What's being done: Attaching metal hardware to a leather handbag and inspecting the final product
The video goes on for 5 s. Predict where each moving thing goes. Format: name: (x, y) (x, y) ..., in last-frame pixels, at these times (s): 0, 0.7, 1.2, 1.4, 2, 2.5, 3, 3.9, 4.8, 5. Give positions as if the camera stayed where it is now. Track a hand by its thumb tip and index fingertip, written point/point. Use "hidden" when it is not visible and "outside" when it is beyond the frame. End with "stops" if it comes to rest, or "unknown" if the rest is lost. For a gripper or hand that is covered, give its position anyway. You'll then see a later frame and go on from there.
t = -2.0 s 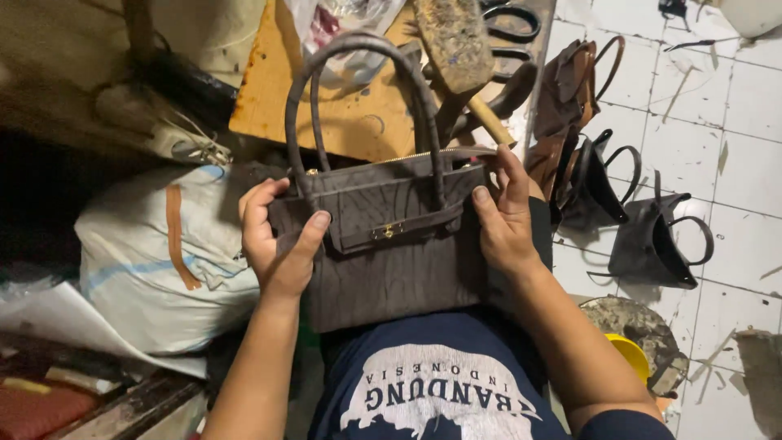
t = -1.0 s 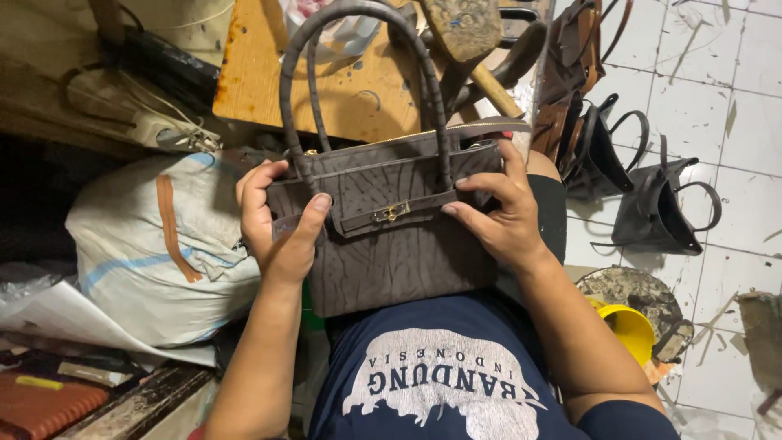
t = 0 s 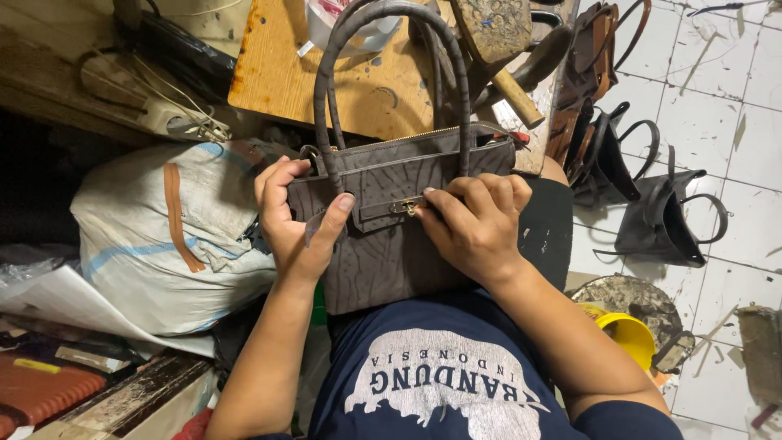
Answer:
gray-brown textured leather handbag: (397, 220) (400, 220) (402, 226) (407, 228) (350, 246) (335, 240) (305, 249) (277, 119) stops
left hand: (349, 196)/(302, 169) (352, 201)/(297, 164) (372, 215)/(300, 163) (360, 223)/(294, 180) (326, 303)/(260, 275) (294, 292)/(194, 250) (252, 309)/(175, 282) (266, 209)/(150, 189) (278, 208)/(149, 210) (277, 207)/(151, 212)
right hand: (420, 203)/(428, 194) (450, 213)/(460, 187) (481, 200)/(504, 176) (505, 195)/(524, 177) (434, 221)/(430, 199) (426, 211)/(415, 185) (408, 211)/(389, 182) (394, 171)/(404, 117) (441, 221)/(436, 209) (449, 222)/(443, 216)

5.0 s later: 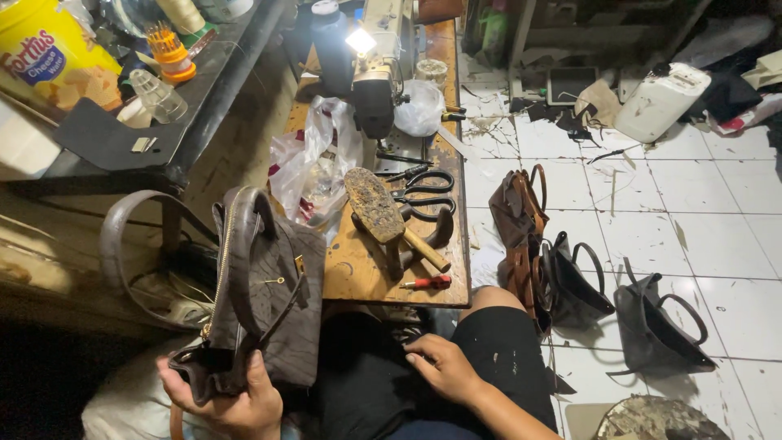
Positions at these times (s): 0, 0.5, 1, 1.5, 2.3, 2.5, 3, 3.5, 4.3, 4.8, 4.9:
gray-brown textured leather handbag: (260, 296) (262, 295) (261, 292) (263, 293) (264, 292) (263, 293) (263, 293) (261, 295) (238, 322) (250, 387) (273, 408)
left hand: (255, 357)/(166, 372) (262, 357)/(166, 371) (265, 357)/(171, 375) (267, 360)/(172, 373) (266, 359)/(171, 372) (266, 360)/(172, 372) (265, 362)/(170, 374) (261, 361)/(168, 377) (201, 410)/(109, 423) outside outside
right hand: (410, 356)/(406, 351) (426, 360)/(423, 359) (423, 363)/(420, 362) (423, 364)/(420, 361) (423, 366)/(422, 360) (424, 366)/(421, 361) (424, 367)/(420, 359) (423, 368)/(420, 363) (425, 364)/(421, 360) (413, 349)/(393, 305) (415, 363)/(389, 297)

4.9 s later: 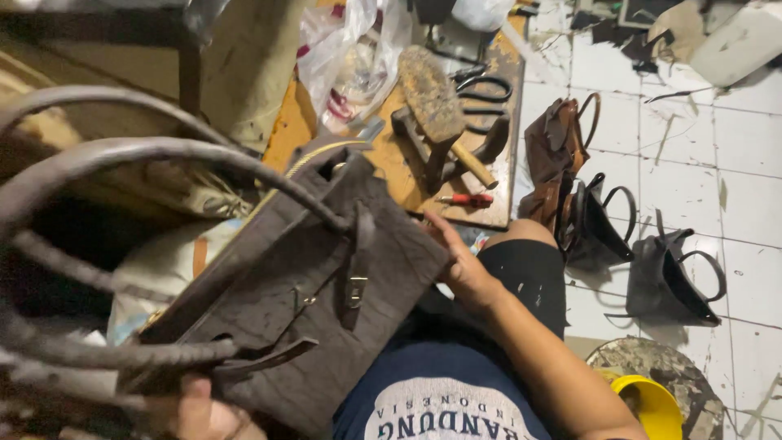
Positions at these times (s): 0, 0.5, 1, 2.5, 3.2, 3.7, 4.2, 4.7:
gray-brown textured leather handbag: (299, 303) (342, 308) (373, 305) (375, 289) (367, 291) stops
left hand: (212, 390)/(170, 359) (262, 341)/(221, 307) (319, 338)/(274, 287) (334, 335)/(326, 314) (324, 329)/(321, 314) (325, 329)/(314, 316) (325, 334)/(316, 325) (337, 351)/(316, 311)
right hand: (452, 280)/(425, 212) (439, 308)/(426, 286) (452, 318)/(446, 300) (446, 278)/(436, 244) (439, 278)/(438, 266) (432, 288)/(429, 273) (433, 300)/(432, 279) (437, 297)/(432, 273)

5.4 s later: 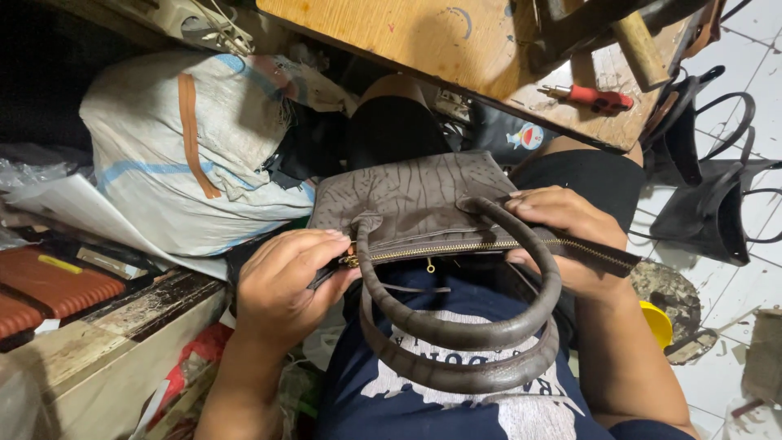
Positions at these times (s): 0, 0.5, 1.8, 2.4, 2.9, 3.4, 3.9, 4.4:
gray-brown textured leather handbag: (413, 222) (418, 216) (420, 221) (427, 224) stops
left hand: (360, 265)/(351, 244) (353, 238)/(331, 209) (342, 213)/(320, 187) (353, 248)/(330, 189) (359, 242)/(347, 221) (364, 244)/(355, 213) (360, 239)/(352, 206) (362, 234)/(358, 202)
right hand: (507, 258)/(522, 217) (505, 231)/(516, 189) (497, 199)/(512, 153) (524, 198)/(518, 150) (512, 205)/(512, 189) (520, 207)/(513, 190) (522, 208)/(515, 189) (527, 207)/(519, 188)

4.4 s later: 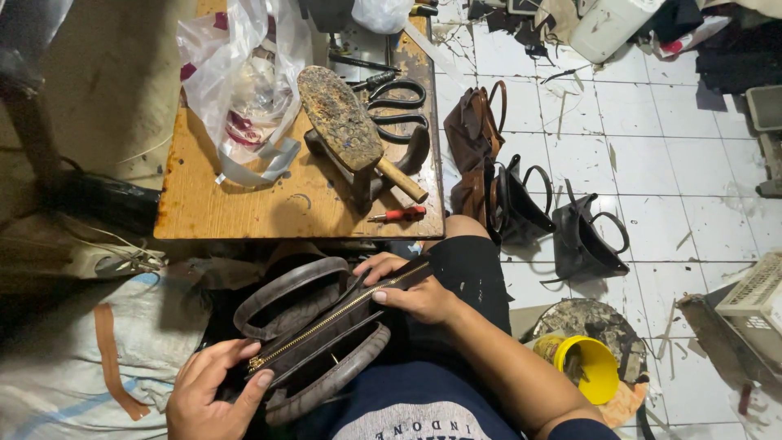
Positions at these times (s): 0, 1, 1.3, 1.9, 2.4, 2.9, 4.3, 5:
gray-brown textured leather handbag: (315, 336) (314, 338) (314, 338) (312, 340) (319, 344) (315, 355) (195, 395) (198, 374)
left hand: (266, 370)/(255, 344) (267, 371)/(255, 346) (266, 372)/(254, 347) (258, 378)/(229, 337) (318, 438)/(263, 322) outside/(333, 422) outside outside
right hand: (375, 295)/(366, 285) (376, 297)/(367, 284) (376, 297)/(366, 284) (374, 299)/(365, 286) (374, 298)/(367, 285) (376, 310)/(360, 270) (410, 266)/(410, 270) (426, 269)/(421, 266)

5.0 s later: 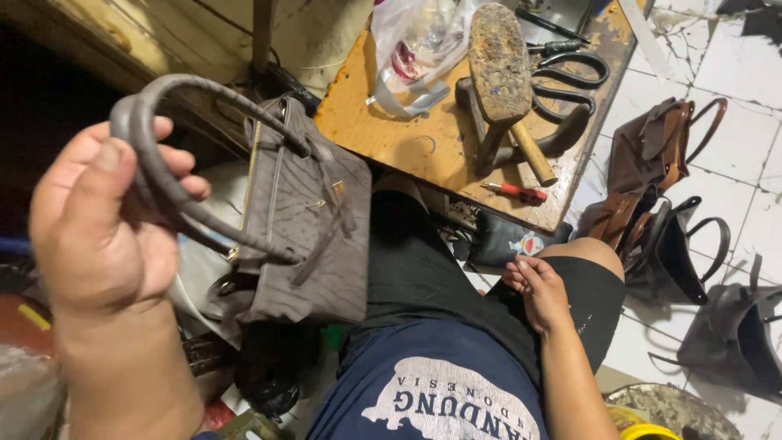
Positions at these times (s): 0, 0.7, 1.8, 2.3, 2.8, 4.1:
gray-brown textured leather handbag: (303, 226) (340, 253) (344, 239) (371, 258) (384, 265) (375, 264)
left hand: (122, 148)/(155, 130) (206, 202)/(228, 167) (293, 281)/(283, 279) (331, 352)/(349, 332) (329, 298)/(343, 260) (318, 275)/(332, 267)
right hand: (521, 263)/(518, 258) (521, 262)/(517, 258) (493, 280)/(495, 263) (442, 303)/(437, 280) (454, 303)/(452, 284) (436, 292)/(426, 256)

